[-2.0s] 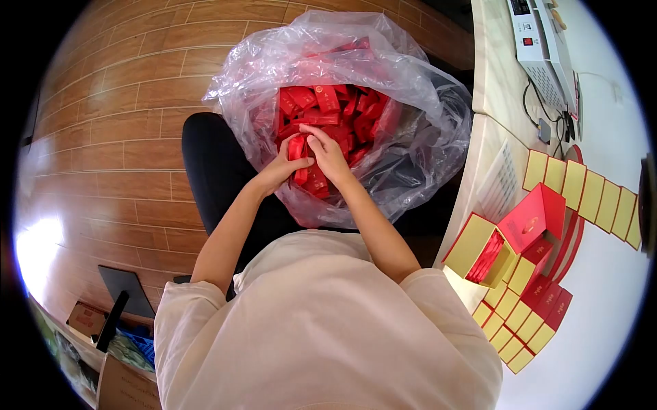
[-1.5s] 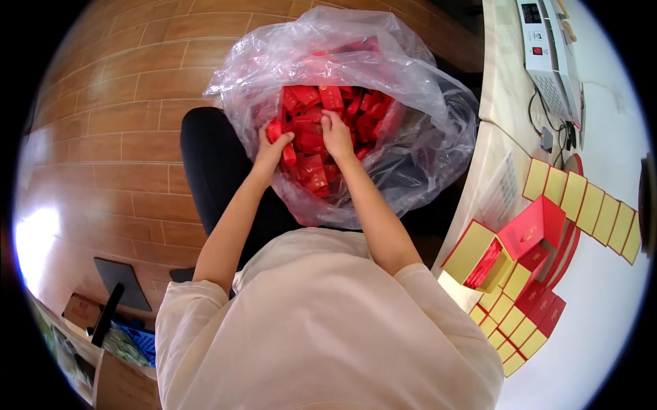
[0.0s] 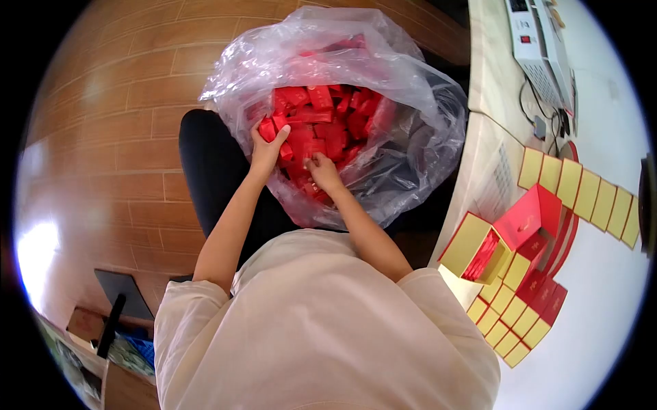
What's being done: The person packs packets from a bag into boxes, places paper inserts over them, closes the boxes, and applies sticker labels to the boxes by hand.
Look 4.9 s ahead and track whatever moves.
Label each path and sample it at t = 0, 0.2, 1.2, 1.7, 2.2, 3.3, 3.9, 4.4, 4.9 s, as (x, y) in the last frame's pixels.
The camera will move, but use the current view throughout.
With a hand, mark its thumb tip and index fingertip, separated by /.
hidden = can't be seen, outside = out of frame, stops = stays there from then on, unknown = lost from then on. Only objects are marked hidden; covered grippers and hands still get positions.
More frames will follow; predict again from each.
bunch of red packets: (275, 133) (308, 140) (520, 286) (493, 273) (486, 268) hidden hidden hidden hidden
bunch of red packets: hidden hidden hidden hidden hidden hidden hidden (322, 174) (341, 173)
left hand: (288, 127)/(262, 120) (313, 139)/(288, 120) (525, 290)/(535, 260) (509, 264)/(507, 251) (505, 254)/(516, 248) (289, 157)/(289, 152) (297, 167)/(288, 148) (304, 166)/(290, 143) (309, 174)/(284, 148)
right hand: (304, 161)/(311, 158) (330, 152)/(331, 148) (534, 287)/(535, 270) (511, 266)/(506, 250) (498, 259)/(502, 259) (306, 185)/(325, 156) (319, 175)/(321, 168) (324, 172)/(327, 165) (355, 159)/(349, 161)

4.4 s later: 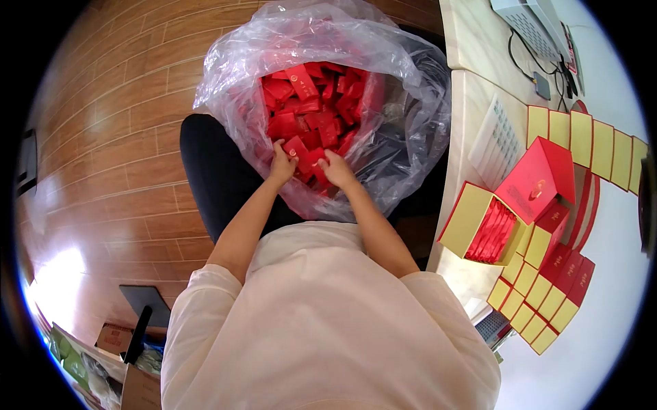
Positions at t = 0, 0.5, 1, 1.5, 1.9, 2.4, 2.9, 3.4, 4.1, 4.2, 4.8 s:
bunch of red packets: (316, 164) (334, 160) (331, 161) (318, 179) (318, 189) (323, 174) (303, 187) (290, 180) (290, 166) (286, 163) (279, 158)
left hand: (299, 159)/(282, 138) (306, 166)/(278, 144) (297, 176)/(297, 160) (300, 171)/(292, 140) (315, 177)/(317, 156) (312, 158)/(309, 142) (313, 171)/(300, 159) (293, 159)/(292, 160) (299, 155)/(280, 143) (294, 152)/(274, 142) (277, 144)/(267, 143)
right hand: (318, 161)/(320, 154) (345, 144)/(342, 147) (336, 140)/(325, 143) (316, 164)/(309, 170) (313, 168)/(301, 167) (325, 150)/(318, 156) (308, 159)/(311, 158) (329, 134)/(329, 136) (306, 177)/(300, 166) (309, 173)/(309, 161) (316, 147)/(316, 143)

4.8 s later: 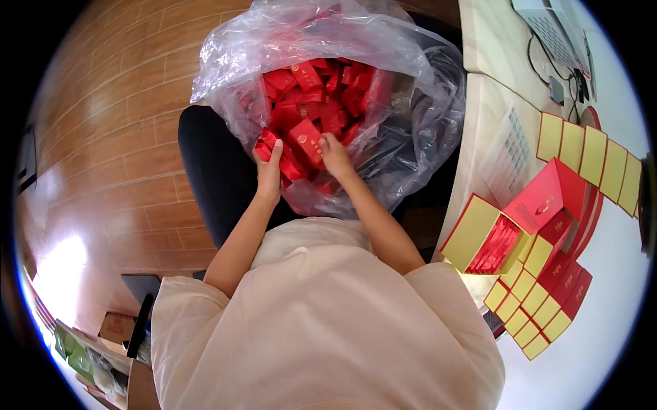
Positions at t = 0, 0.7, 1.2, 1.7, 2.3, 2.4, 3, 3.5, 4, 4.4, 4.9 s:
bunch of red packets: (280, 155) (397, 220) (540, 290) (518, 263) (503, 255) (501, 256) hidden hidden hidden hidden hidden
bunch of red packets: hidden hidden hidden hidden hidden hidden hidden hidden (304, 125) (322, 98) (314, 138)
left hand: (278, 141)/(267, 138) (417, 225)/(412, 164) (548, 298)/(559, 265) (530, 257)/(532, 234) (519, 245)/(534, 236) (518, 245)/(534, 234) (308, 127)/(314, 121) (252, 124)/(257, 118) (256, 121)/(262, 117) (266, 115)/(278, 111) (278, 128)/(283, 117)
right hand: (319, 142)/(319, 138) (428, 214)/(443, 178) (558, 293)/(562, 275) (540, 257)/(534, 241) (523, 246)/(529, 239) (523, 247)/(529, 240) (378, 188)/(379, 178) (277, 135)/(272, 102) (298, 134)/(308, 116) (342, 109)/(335, 100) (337, 149)/(330, 137)

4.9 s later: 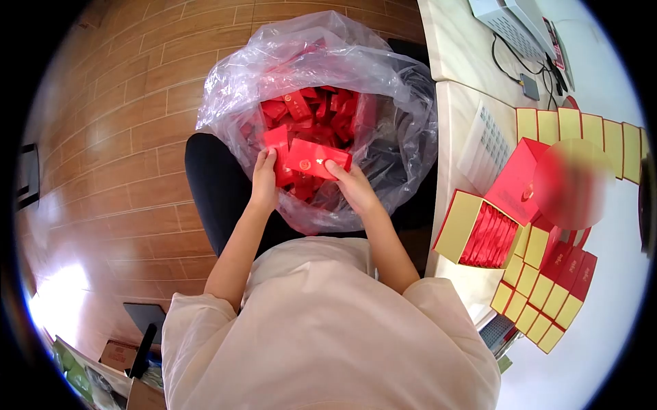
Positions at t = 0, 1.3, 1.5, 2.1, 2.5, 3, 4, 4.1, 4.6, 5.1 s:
bunch of red packets: (306, 157) (502, 247) (545, 280) (544, 254) (525, 254) (516, 248) hidden hidden hidden hidden
left hand: (274, 149)/(278, 141) (520, 246)/(518, 190) (560, 299)/(561, 241) (514, 249)/(515, 244) (515, 244)/(517, 240) (536, 227)/(540, 224) (506, 262)/(516, 253) (506, 261)/(515, 253) unknown
right hand: (326, 164)/(320, 155) (478, 266)/(508, 237) (522, 279)/(554, 268) (539, 253)/(563, 253) (523, 255)/(536, 245) (528, 224)/(542, 220) (451, 336)/(459, 335) (450, 336)/(458, 334) (455, 339)/(456, 337) (468, 331)/(468, 333)

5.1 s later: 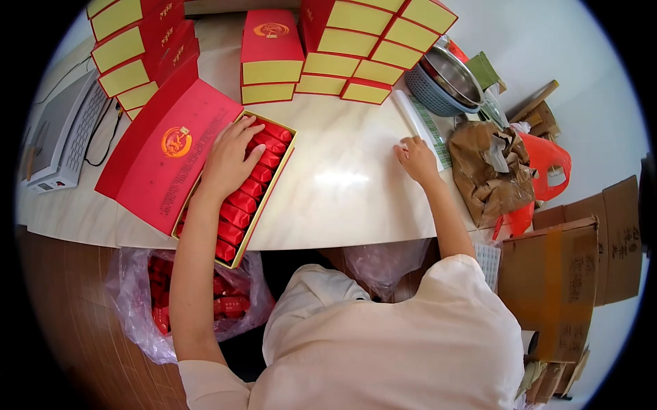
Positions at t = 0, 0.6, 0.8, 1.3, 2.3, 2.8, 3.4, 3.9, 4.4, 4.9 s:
translucent paper insert with red logo: (404, 152) (394, 148) (395, 148) (358, 143) (232, 185) (232, 187) (232, 187) (232, 187) hidden hidden
right hand: (398, 149)/(403, 147) (397, 139)/(403, 134) (399, 139)/(404, 135) (379, 118)/(375, 112) (252, 123)/(264, 120) (253, 105)/(258, 109) (247, 94)/(243, 103) (252, 84)/(247, 92) (294, 47)/(268, 65) (236, 69)/(221, 96)

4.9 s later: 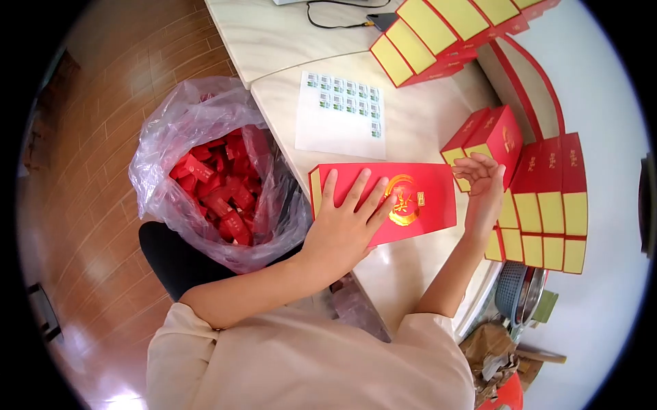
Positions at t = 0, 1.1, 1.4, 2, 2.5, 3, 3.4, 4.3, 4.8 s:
QR code sticker label: (376, 128) (376, 128) (376, 128) (376, 128) (376, 128) (376, 128) (374, 128) (343, 174) (336, 176)
left hand: (375, 247)/(392, 199) (370, 136)/(367, 99) (369, 134)/(368, 102) (360, 126)/(363, 99) (358, 124)/(362, 100) (368, 143)/(361, 99) (367, 146)/(363, 98) (322, 185)/(324, 163) (312, 172)/(322, 166)
right hand: (505, 164)/(472, 154) (388, 108)/(384, 97) (377, 127)/(374, 105) (377, 121)/(372, 109) (374, 121)/(373, 116) (383, 121)/(383, 114) (384, 120)/(381, 113) (356, 169)/(361, 151) (348, 175)/(353, 156)

